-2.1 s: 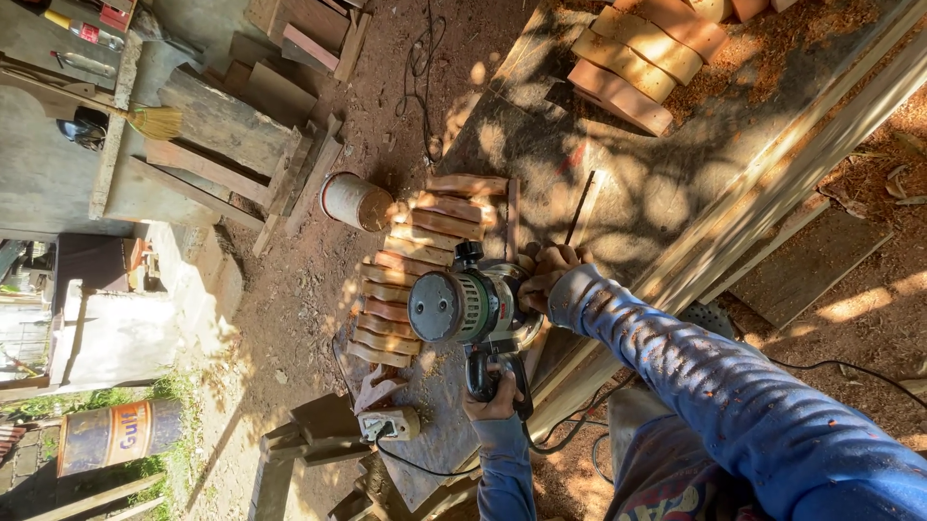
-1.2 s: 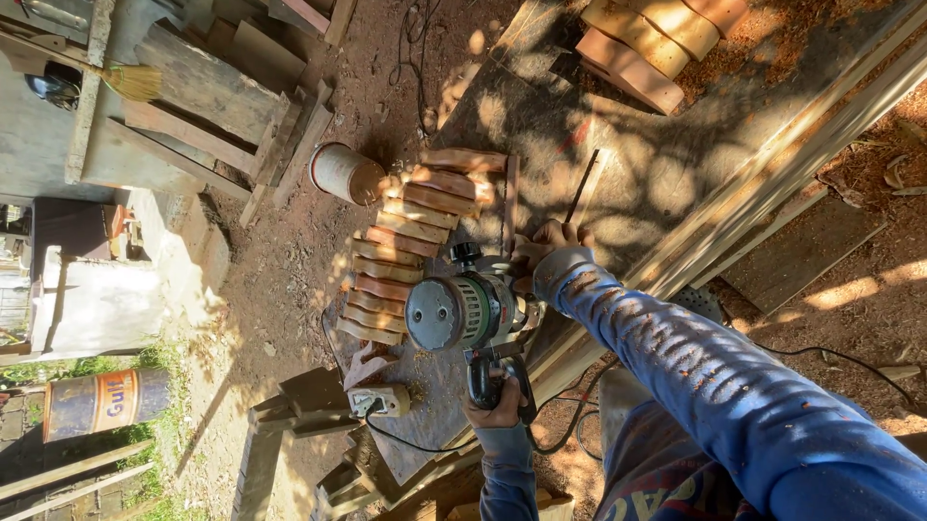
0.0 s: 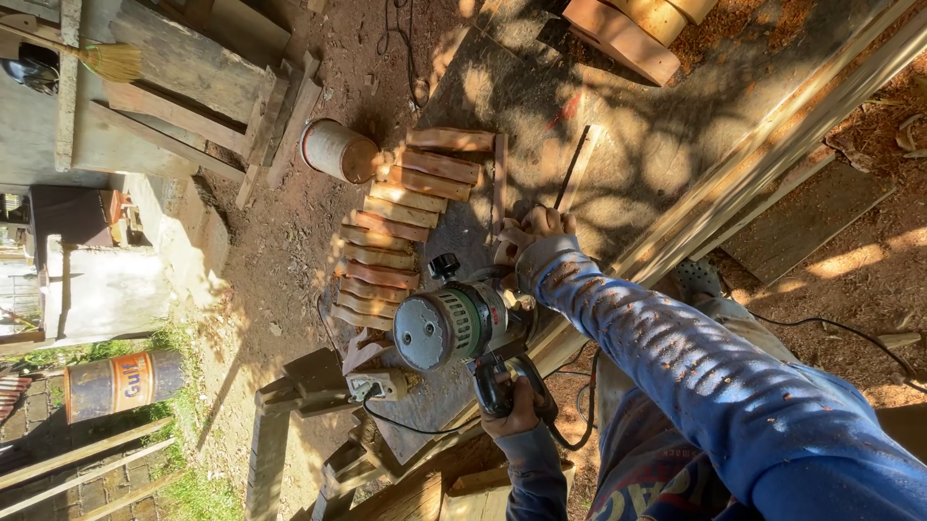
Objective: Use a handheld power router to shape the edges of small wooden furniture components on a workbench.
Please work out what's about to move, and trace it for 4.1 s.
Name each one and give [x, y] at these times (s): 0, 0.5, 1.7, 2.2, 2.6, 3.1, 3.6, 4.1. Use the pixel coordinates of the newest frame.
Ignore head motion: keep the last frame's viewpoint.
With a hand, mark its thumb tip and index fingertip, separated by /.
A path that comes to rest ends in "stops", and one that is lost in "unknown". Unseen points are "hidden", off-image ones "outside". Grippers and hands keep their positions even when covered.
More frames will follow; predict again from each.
green and silver power router: [453, 326] [454, 329] [430, 338] [450, 356] [440, 357] [445, 349] [446, 341] [432, 324]
pale yellowish curved wooden piece: [507, 245] [507, 246] [526, 274] [539, 289] [526, 211] [516, 272] [517, 269] [523, 255]
left hand: [520, 382]/[508, 376] [521, 417]/[508, 410] [464, 408]/[456, 410] [476, 425]/[455, 413] [468, 427]/[451, 410] [475, 419]/[460, 402] [476, 406]/[462, 391] [468, 385]/[454, 373]
right hand: [505, 288]/[505, 232] [503, 283]/[505, 235] [553, 280]/[538, 243] [572, 262]/[548, 251] [541, 205]/[509, 189] [526, 305]/[492, 256] [525, 305]/[493, 262] [530, 297]/[490, 233]

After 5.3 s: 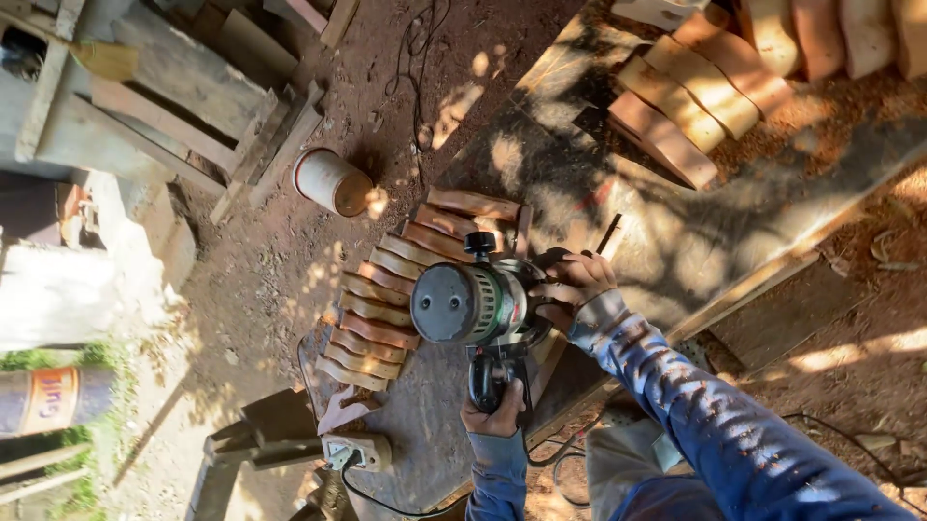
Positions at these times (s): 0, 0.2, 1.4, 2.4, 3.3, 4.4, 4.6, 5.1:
green and silver power router: [471, 304] [465, 306] [460, 321] [456, 327] [466, 324] [489, 281] [496, 276] [509, 267]
pale yellowish curved wooden piece: [556, 307] [550, 301] [546, 303] [545, 303] [557, 299] [590, 295] [591, 290] [596, 282]
left hand: [513, 387]/[498, 375] [506, 388]/[495, 378] [498, 402]/[488, 391] [497, 405]/[485, 395] [505, 403]/[494, 393] [504, 368]/[496, 357] [507, 364]/[501, 353] [517, 352]/[515, 344]
right hand: [540, 313]/[534, 290] [535, 318]/[531, 293] [541, 340]/[533, 306] [539, 345]/[530, 305] [546, 334]/[544, 305] [568, 311]/[571, 290] [572, 305]/[575, 289] [597, 276]/[609, 279]

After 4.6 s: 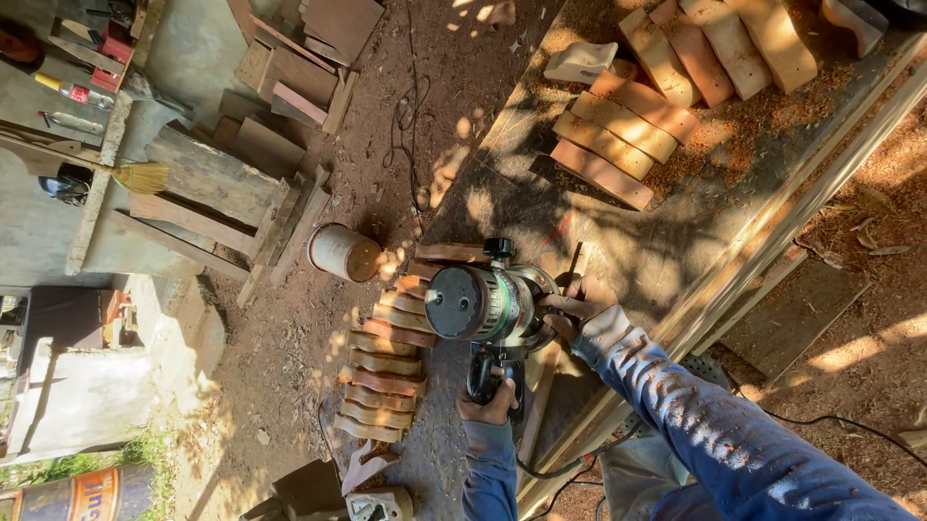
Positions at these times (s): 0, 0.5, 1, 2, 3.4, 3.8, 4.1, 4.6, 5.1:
green and silver power router: [485, 304] [494, 294] [500, 284] [507, 280] [490, 302] [482, 304] [479, 310] [471, 321] [466, 338]
pale yellowish curved wooden piece: [562, 302] [574, 296] [580, 293] [590, 293] [571, 298] [565, 296] [561, 296] [552, 301] [549, 304]
left hand: [507, 386]/[499, 376] [513, 373]/[509, 365] [517, 366]/[511, 357] [521, 362]/[516, 355] [506, 380]/[502, 373] [507, 380]/[502, 374] [512, 385]/[506, 381] [512, 394]/[502, 389] [509, 410]/[500, 403]
right hand: [547, 319]/[548, 304] [572, 290]/[586, 291] [562, 297]/[560, 288] [573, 293]/[571, 283] [555, 316]/[551, 295] [549, 318]/[546, 293] [546, 330]/[544, 293] [537, 338]/[533, 299] [534, 353]/[534, 314]

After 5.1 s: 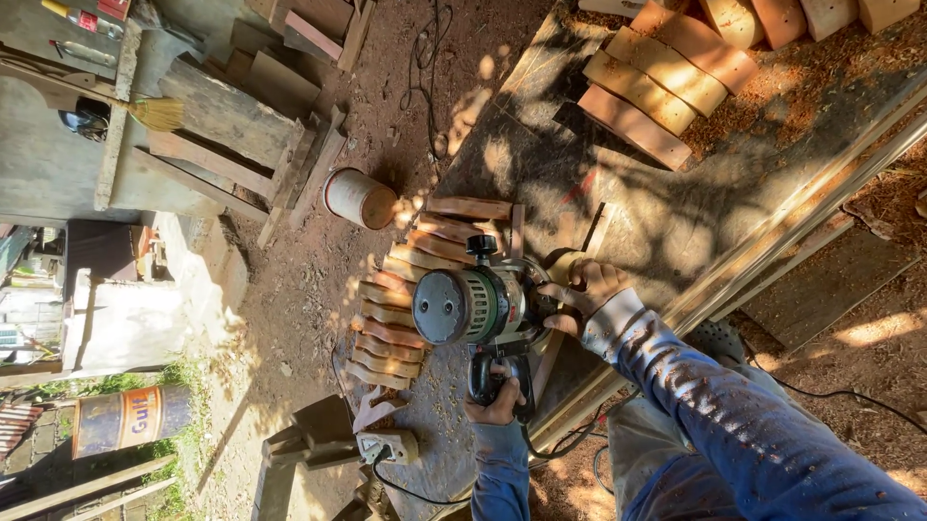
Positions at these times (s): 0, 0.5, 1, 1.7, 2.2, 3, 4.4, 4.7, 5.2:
green and silver power router: [472, 305] [467, 311] [464, 312] [430, 379] [440, 372] [439, 350] stops
pale yellowish curved wooden piece: [562, 275] [559, 277] [558, 278] [548, 304] [558, 329] [534, 308] [548, 332] [555, 321] [529, 302]
left hand: [512, 379]/[503, 372] [510, 389]/[497, 377] [507, 391]/[492, 377] [445, 445]/[433, 434] [438, 423]/[427, 399] [427, 393]/[421, 371] [423, 389]/[408, 365] [426, 384]/[416, 361] [426, 388]/[415, 364]
right hand: [543, 325]/[545, 285] [546, 335]/[541, 288] [547, 339]/[540, 290] [557, 329]/[547, 263] [577, 342]/[565, 302] [548, 366]/[544, 305] [544, 351]/[539, 322] [548, 331]/[556, 303] [542, 353]/[528, 309]

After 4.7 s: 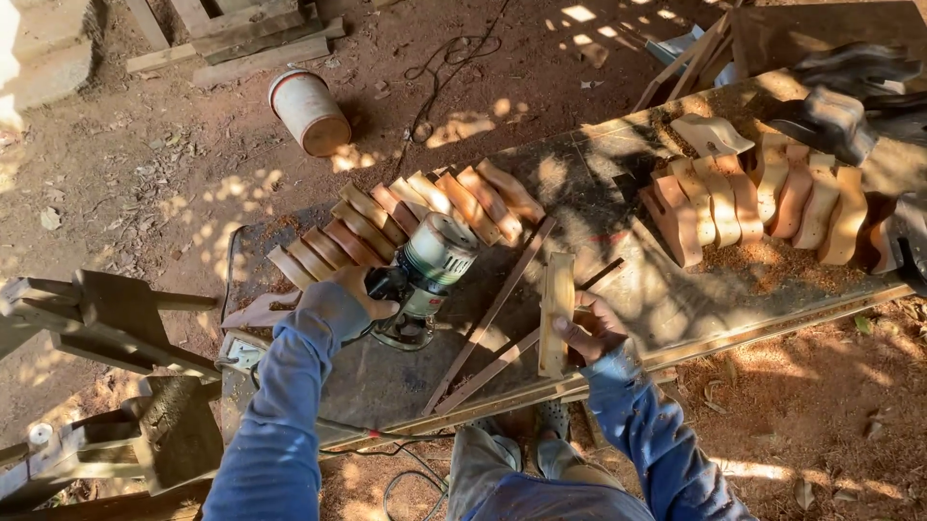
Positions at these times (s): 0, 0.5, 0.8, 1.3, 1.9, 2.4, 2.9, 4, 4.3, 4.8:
green and silver power router: [424, 278] [424, 279] [423, 281] [424, 278] [425, 278] [414, 285] [414, 296] [429, 278] [450, 275] [477, 271]
pale yellowish curved wooden piece: [556, 314] [566, 287] [567, 289] [565, 285] [567, 172] [533, 163] stops
pale cream curved wooden piece: [711, 135] [711, 135] [711, 135] [711, 135] [711, 135] [711, 135] [685, 122] [524, 321] [526, 319] [535, 316]
left hand: [398, 307]/[377, 281] [391, 312]/[379, 285] [390, 312]/[381, 287] [390, 309]/[379, 282] [383, 322]/[380, 294] [379, 329]/[374, 303] [376, 345]/[368, 322] [455, 346]/[437, 335] [488, 340]/[470, 331] [499, 347]/[482, 343]
right hand: [561, 318]/[571, 300] [560, 331]/[570, 290] [562, 330]/[572, 292] [561, 325]/[571, 289] [561, 197]/[571, 166] [582, 120]/[599, 123] [699, 131]/[709, 113] [535, 323]/[549, 276] [539, 324]/[561, 271] [534, 310]/[549, 270]

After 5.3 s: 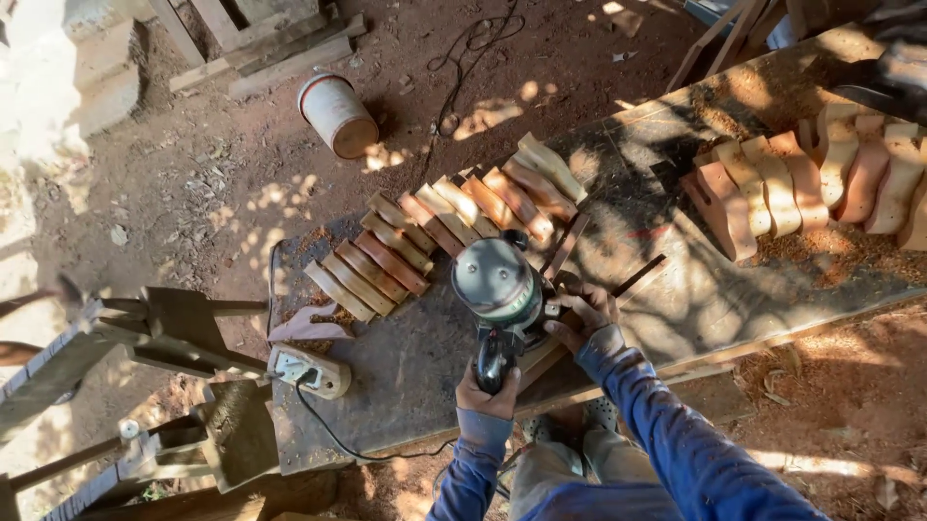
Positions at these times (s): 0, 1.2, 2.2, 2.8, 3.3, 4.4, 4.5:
green and silver power router: [500, 292] [491, 276] [484, 272] [489, 284] [478, 299] [457, 322] [456, 325]
pale cream curved wooden piece: [547, 344] [559, 314] [557, 310] [556, 315] [554, 322] [541, 297] [541, 295]
left hand: [514, 374]/[498, 358] [490, 365]/[482, 354] [484, 362]/[477, 349] [490, 374]/[485, 364] [490, 390]/[482, 377] [492, 413]/[482, 399] [494, 415]/[485, 403]
right hand: [548, 327]/[553, 302] [551, 313]/[566, 305] [548, 310]/[562, 305] [544, 319]/[556, 305] [541, 325]/[565, 317] [532, 343]/[542, 329] [530, 343]/[540, 330]

